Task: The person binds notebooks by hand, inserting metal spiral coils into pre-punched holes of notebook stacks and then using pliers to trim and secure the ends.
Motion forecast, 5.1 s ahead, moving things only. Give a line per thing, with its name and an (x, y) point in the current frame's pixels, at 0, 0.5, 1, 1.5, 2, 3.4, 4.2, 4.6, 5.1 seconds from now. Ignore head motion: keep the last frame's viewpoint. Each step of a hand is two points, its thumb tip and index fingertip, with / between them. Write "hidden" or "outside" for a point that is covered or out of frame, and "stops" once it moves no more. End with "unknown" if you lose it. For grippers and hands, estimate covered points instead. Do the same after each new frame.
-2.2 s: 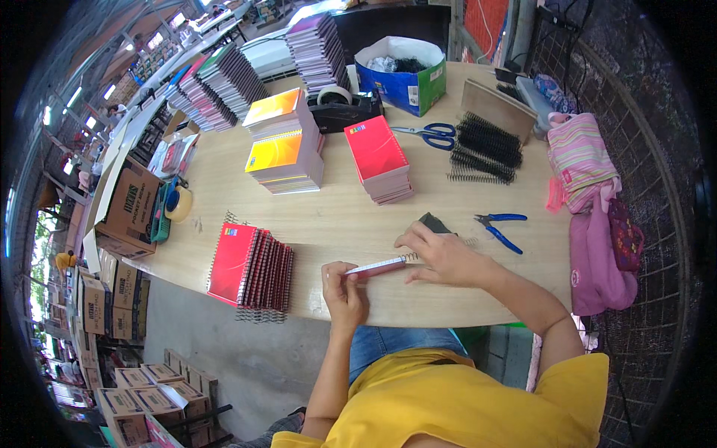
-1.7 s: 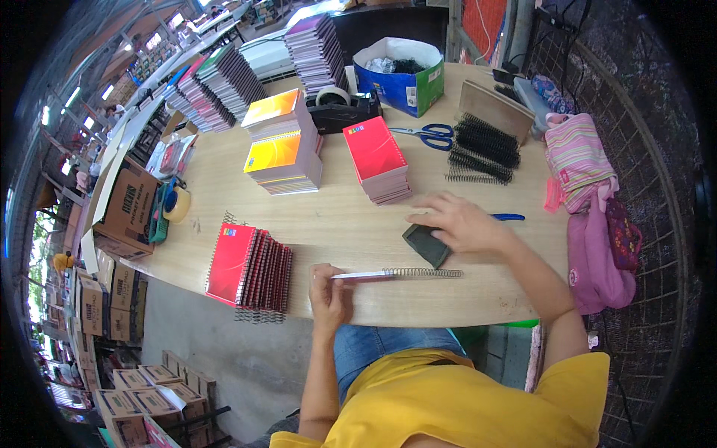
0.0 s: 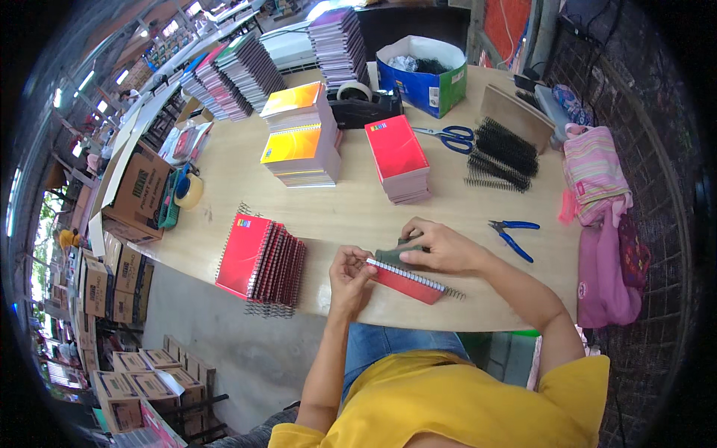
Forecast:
red notebook: (406, 282) (406, 283) (413, 293) (375, 275) (245, 253) stops
red notebook: (395, 147) (395, 147) (395, 147) (395, 147) (395, 147) (348, 258) (375, 275) stops
black spiral coil: (417, 279) (414, 268) (425, 278) (373, 248) (224, 244) stops
black spiral coil: hidden hidden hidden hidden hidden (497, 192) (437, 239) (439, 256) (443, 257)
dark green rubber pad: (399, 258) (426, 254) stops
blue-handled pliers: (511, 233) (507, 232) (434, 224) (439, 239) (512, 233) (522, 239) stops
left hand: (376, 267)/(361, 255) (375, 268)/(353, 234) (389, 270)/(367, 236) (331, 265)/(314, 245) (219, 274)/(208, 262) (316, 262)/(311, 237) (348, 282)/(345, 275) (350, 281)/(343, 273) (369, 281)/(347, 278)
right hand: (406, 258)/(404, 248) (503, 243)/(510, 217) (427, 257)/(410, 243) (450, 249)/(449, 226) (511, 242)/(515, 226) (500, 196)/(495, 187) (415, 257)/(409, 252) (415, 269)/(407, 263) (417, 275)/(413, 266)

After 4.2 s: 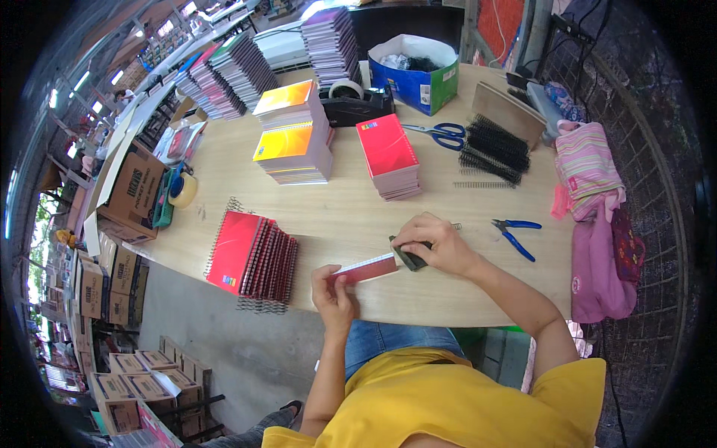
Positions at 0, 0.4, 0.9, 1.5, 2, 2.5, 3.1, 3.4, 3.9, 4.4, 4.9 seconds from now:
red notebook: (366, 270) (366, 271) (369, 272) (369, 273) (375, 279) (395, 275) (397, 277) (406, 281) (404, 279) (404, 288) (401, 294)
black spiral coil: (428, 233) (430, 249) (434, 251) (440, 254) (438, 280) (442, 286) (430, 283) (424, 278) (416, 269) (417, 273) (416, 280)
dark green rubber pad: (411, 254) (411, 254) (411, 254) (411, 254) (411, 236) (416, 269) (408, 264) (406, 248) (395, 252) stops
blue-handled pliers: (513, 232) (513, 232) (513, 232) (513, 232) (513, 232) (513, 232) (513, 232) (513, 232) (509, 229) (423, 223) (407, 255)
left hand: (340, 276)/(337, 269) (342, 275)/(335, 268) (360, 276)/(339, 273) (362, 275)/(343, 274) (377, 279)/(347, 269) (400, 277)/(370, 263) (373, 266)/(361, 255) (377, 265)/(367, 253) (375, 266)/(351, 228) stops
right hand: (405, 250)/(399, 245) (406, 263)/(398, 256) (408, 268)/(404, 260) (396, 275)/(397, 258) (412, 260)/(407, 243) (428, 260)/(416, 247) (412, 259)/(404, 249) (412, 251)/(399, 242) (504, 243)/(509, 214) (417, 258)/(407, 242) (416, 266)/(411, 250)

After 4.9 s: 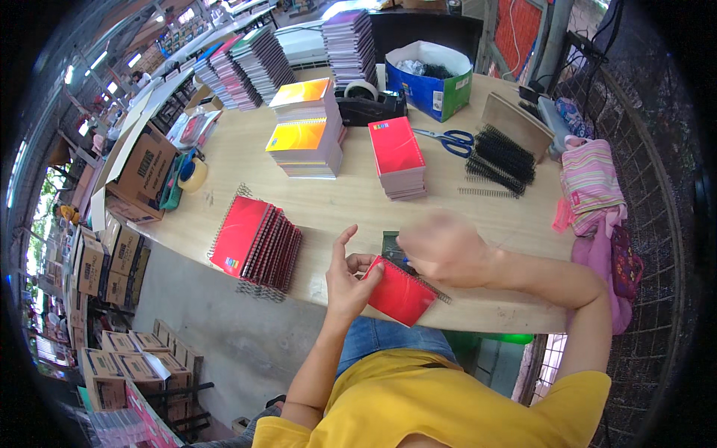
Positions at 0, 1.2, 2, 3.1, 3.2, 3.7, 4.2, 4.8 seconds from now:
red notebook: (399, 291) hidden (238, 231) stops
red notebook: (395, 144) (395, 144) (394, 132) (393, 243) stops
black spiral coil: (414, 279) hidden (225, 219) stops
blue-handled pliers: (408, 251) (509, 234) stops
small bunch of black spiral coils: (495, 176) (495, 176) (497, 176) (464, 198) stops
left hand: (379, 265)/(354, 227) (283, 184)/(292, 168) (379, 113)/(373, 97) (370, 244)/(369, 237) (370, 244)/(370, 236) (371, 247)/(372, 240) (381, 252)/(372, 248) (383, 251)/(373, 247)
right hand: (415, 264)/(412, 248) (464, 277)/(466, 246) (473, 200)/(475, 190) (425, 233)/(422, 227) (425, 236)/(422, 230) (426, 238)/(425, 227) (426, 250)/(427, 235) (426, 244)/(426, 230)

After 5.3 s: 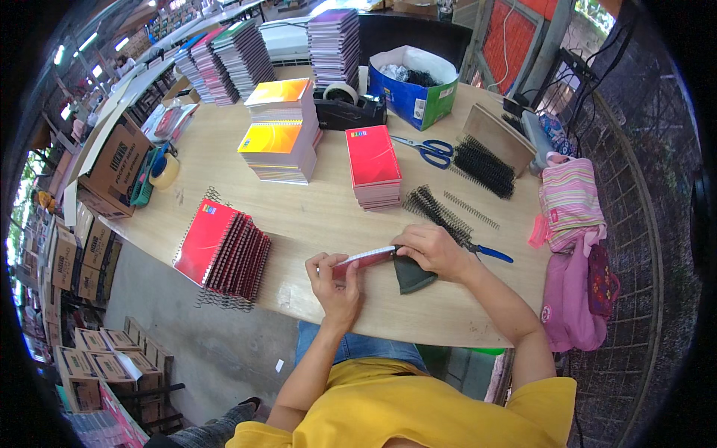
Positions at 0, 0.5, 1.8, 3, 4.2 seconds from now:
red notebook: (365, 260) (366, 260) (357, 255) (362, 276) (384, 285)
black spiral coil: (423, 248) (423, 245) (418, 247) (424, 299) (418, 297)
dark green rubber pad: (413, 273) (413, 273) (413, 273) (413, 275) (402, 262)
left hand: (354, 262)/(342, 258) (355, 264)/(345, 261) (347, 253)/(339, 248) (374, 282)/(343, 262) (389, 288)/(360, 270)
right hand: (399, 254)/(398, 244) (397, 251)/(394, 242) (383, 253)/(383, 242) (420, 260)/(397, 254) (404, 277)/(393, 272)

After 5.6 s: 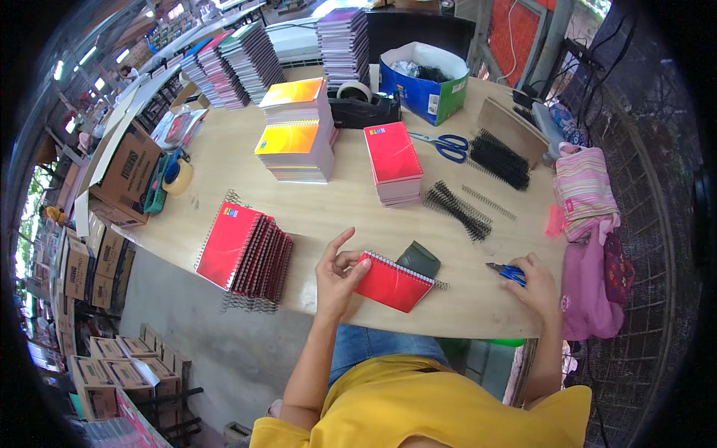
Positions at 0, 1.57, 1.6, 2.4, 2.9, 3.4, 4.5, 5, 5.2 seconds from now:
red notebook: (393, 283) (225, 243) stops
red notebook: (392, 151) (392, 151) (392, 151) (384, 136) (374, 258) (379, 258) (397, 249) (393, 252) (380, 252)
black spiral coil: (406, 270) (209, 228) stops
black spiral coil: (490, 202) (490, 202) (490, 202) (480, 196) (455, 227) (440, 243) hidden hidden (429, 260)
dark green rubber pad: (419, 261) (419, 261) (419, 261) (419, 261) (419, 261) (419, 261) (419, 261) (419, 261) (474, 275)
blue-handled pliers: (509, 272) (518, 246) (520, 246) stops
left hand: (370, 262)/(351, 230) (200, 265)/(188, 250) (197, 265)/(183, 250) (371, 122)/(365, 105) (348, 257)/(348, 248) (363, 257)/(358, 253) (377, 249)/(371, 243) (376, 251)/(370, 246) (375, 255)/(361, 247)
right hand: (506, 280)/(513, 257) (521, 255)/(529, 236) (518, 257)/(527, 235) (474, 206)/(477, 198) (448, 231)/(441, 221) (421, 250)/(416, 243) (419, 245)/(424, 237) (412, 253)/(413, 224) (451, 286)/(452, 261)

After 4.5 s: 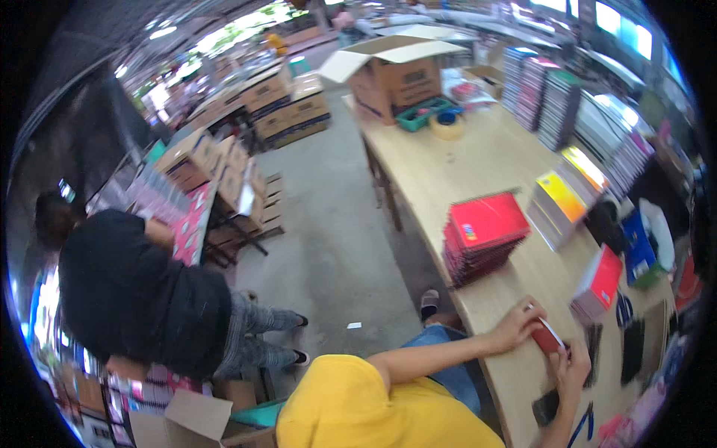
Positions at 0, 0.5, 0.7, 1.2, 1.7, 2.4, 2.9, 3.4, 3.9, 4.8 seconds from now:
red notebook: (547, 337) (544, 337) (540, 329) (534, 330) (526, 338) (532, 350) (532, 349) (535, 363) (535, 358) (535, 325)
black spiral coil: hidden hidden (564, 364) (559, 365) (557, 383) (546, 372) (549, 358) (547, 366) (551, 356) (552, 330)
dark green rubber pad: (546, 408) (546, 408) (549, 403) (557, 396) (592, 356) (567, 351) (560, 346) (556, 338) (553, 348) (553, 348)
blue-handled pliers: (585, 424) (585, 424) (585, 424) (585, 424) (585, 424) (585, 424) (585, 424) (585, 424) (594, 420) (598, 359)
left hand: (538, 325)/(540, 317) (537, 326)/(539, 318) (535, 327)/(535, 313) (539, 332)/(534, 304) (528, 339)/(530, 314) (534, 355)/(536, 325) (533, 328)/(536, 313) (540, 332)/(545, 317) (541, 330)/(548, 298) (532, 292)/(540, 289)
right hand: (561, 349)/(566, 347) (553, 350)/(568, 332) (549, 393)/(564, 379) (540, 417)/(552, 393) (594, 375)/(586, 348) (567, 359)/(558, 351) (561, 349)/(557, 339) (562, 345)/(562, 331) (580, 419)/(600, 410) (588, 370)/(599, 355)

